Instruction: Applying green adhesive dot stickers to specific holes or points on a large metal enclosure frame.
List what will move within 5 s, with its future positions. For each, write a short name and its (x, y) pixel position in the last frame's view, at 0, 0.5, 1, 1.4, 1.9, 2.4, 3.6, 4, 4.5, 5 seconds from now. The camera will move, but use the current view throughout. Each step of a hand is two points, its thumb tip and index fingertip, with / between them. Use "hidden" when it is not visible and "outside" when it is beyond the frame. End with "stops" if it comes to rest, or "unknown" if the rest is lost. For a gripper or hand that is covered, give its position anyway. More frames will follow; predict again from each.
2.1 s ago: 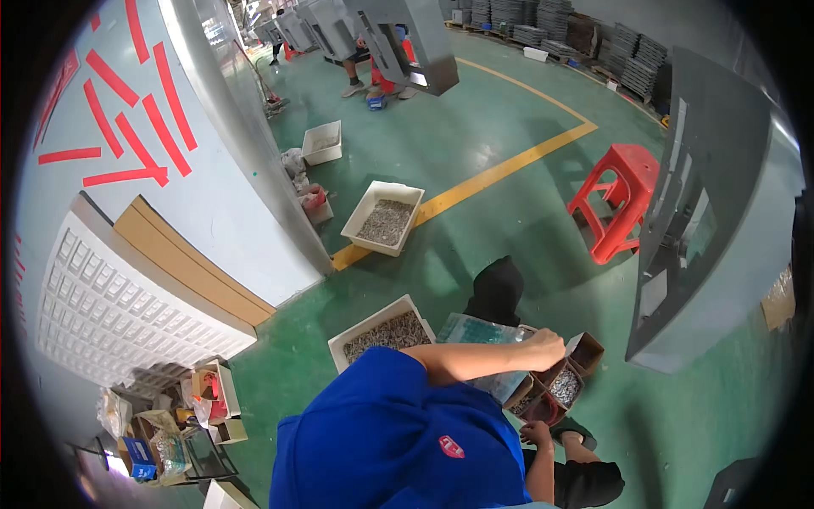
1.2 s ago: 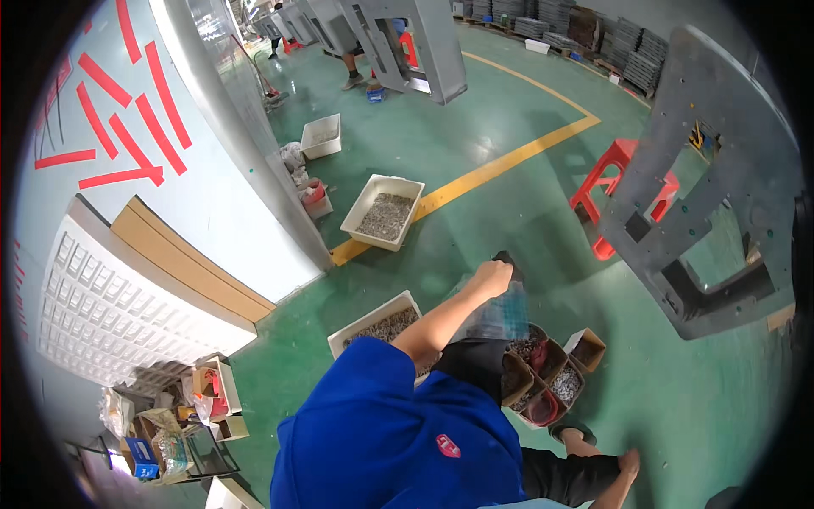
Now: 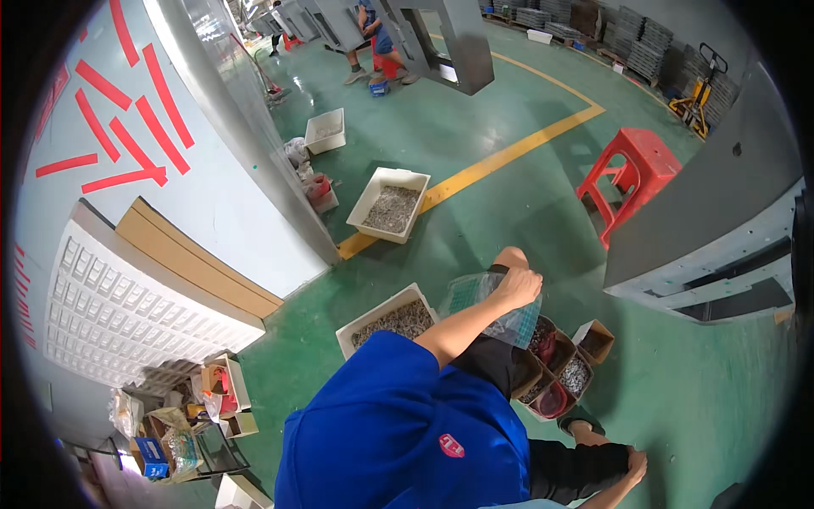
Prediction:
clear sheet of green dot stickers: (496, 312) (500, 317) (516, 322) (516, 320) (518, 321) (526, 297) (559, 213) (574, 243) (568, 239) (516, 237)
grey metal enclosure frame: (436, 36) (436, 36) (436, 36) (436, 36) (436, 36) (436, 36) (523, 76) (549, 90) (537, 86) (522, 74)
left hand: (539, 284)/(531, 285) (533, 281)/(523, 281) (548, 287)/(540, 283) (556, 294)/(548, 291) (553, 296)/(545, 294) (549, 255)/(545, 255) (567, 175)/(566, 140) (594, 191)/(591, 147) (599, 186)/(587, 154) (548, 182)/(530, 158)

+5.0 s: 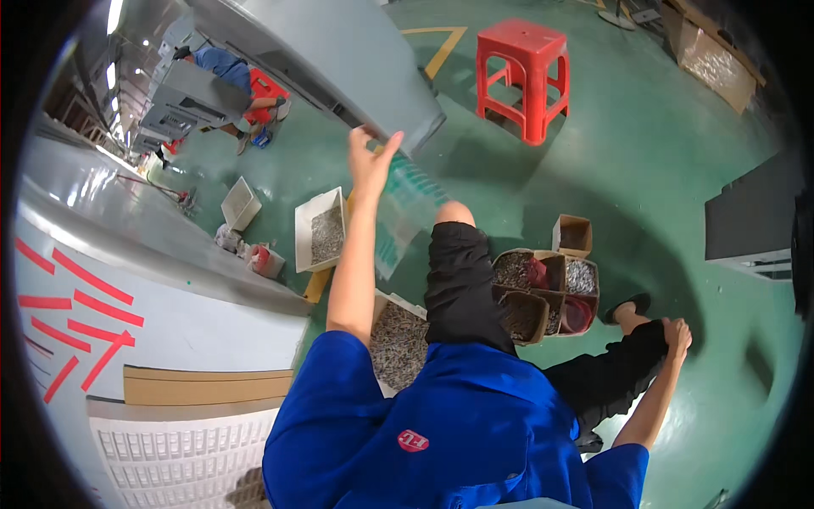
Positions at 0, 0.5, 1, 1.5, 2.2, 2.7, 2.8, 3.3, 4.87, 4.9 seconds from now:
clear sheet of green dot stickers: (404, 204) (328, 240) (333, 190) (321, 196) (327, 206) (323, 203) (322, 203) (341, 213) (435, 263) (429, 264)
grey metal enclosure frame: (324, 61) (268, 77) (312, 45) (348, 51) (358, 62) (352, 63) (352, 63) (379, 65) (407, 16) (408, 17)
left hand: (397, 137)/(371, 128) (313, 159)/(261, 161) (330, 125)/(284, 123) (323, 145)/(311, 125) (326, 153)/(314, 130) (324, 151)/(309, 127) (324, 150)/(309, 126) (340, 156)/(327, 128) (483, 160)/(406, 138) (484, 163)/(409, 138)

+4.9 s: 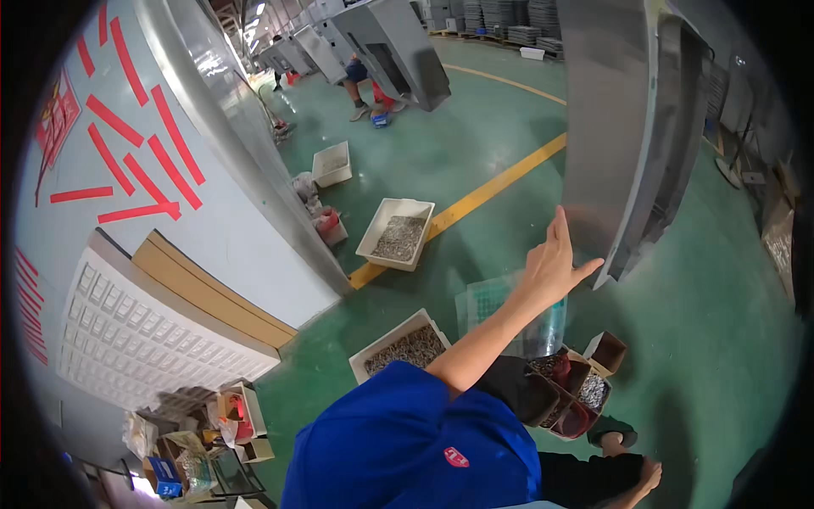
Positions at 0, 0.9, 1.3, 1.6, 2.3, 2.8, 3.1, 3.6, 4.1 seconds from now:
clear sheet of green dot stickers: (513, 316) (495, 355) (496, 357) (495, 354) (497, 358) (501, 359) (502, 358) (509, 365) (503, 353)
left hand: (598, 261)/(553, 208) (546, 341)/(538, 335) (543, 340)/(537, 334) (540, 337)/(536, 334) (537, 336)/(532, 337) (524, 325)/(523, 326) (524, 326)/(523, 324) (533, 333)/(531, 332) (536, 325)/(534, 323)
right hand: (646, 460)/(649, 468) (644, 457)/(657, 455) (576, 467)/(593, 461) (581, 455)/(597, 447) (592, 436)/(603, 427) (615, 426)/(622, 415) (633, 409)/(639, 395) (656, 410)/(659, 393) (558, 507)/(552, 495)

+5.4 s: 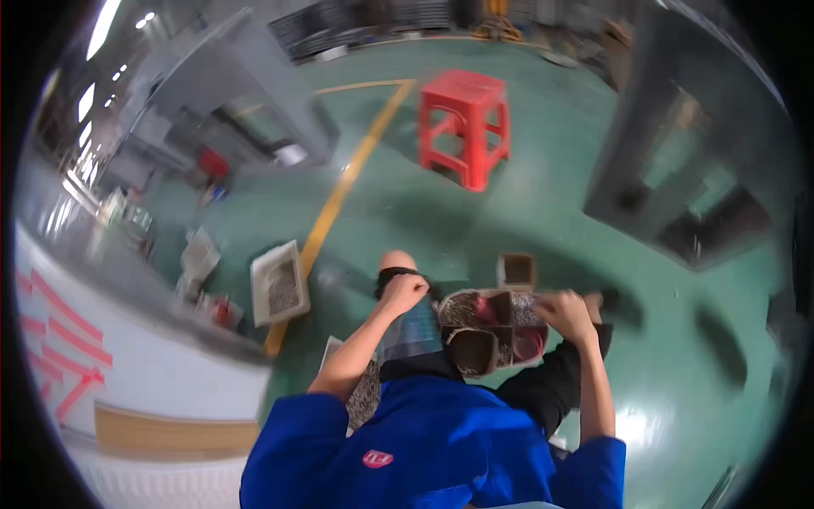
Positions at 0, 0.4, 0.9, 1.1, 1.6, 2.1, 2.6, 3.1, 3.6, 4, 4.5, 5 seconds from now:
clear sheet of green dot stickers: (410, 331) (370, 278) (351, 225) (348, 197) (289, 232) (270, 298) (261, 259) (265, 264) (268, 260) (274, 250) (281, 246) (318, 254)
grey metal enclosure frame: (242, 102) (242, 102) (251, 139) (247, 119) (253, 126) (214, 175) (261, 138) (288, 150) (283, 149) (276, 132) (289, 115) (317, 114)
left hand: (411, 290)/(410, 293) (367, 227)/(367, 223) (340, 149)/(300, 154) (333, 124)/(290, 136) (284, 179)/(269, 175) (247, 216)/(188, 230) (251, 199)/(222, 183) (253, 205)/(237, 183) (258, 202)/(238, 182) (264, 196)/(233, 173) (273, 191)/(244, 166) (326, 185)/(271, 164)
right hand: (521, 309)/(524, 302) (550, 343)/(555, 338) (576, 340)/(579, 342) (582, 314)/(584, 315) (591, 301)/(593, 301) (589, 304)/(593, 300) (589, 305)/(595, 303) stops

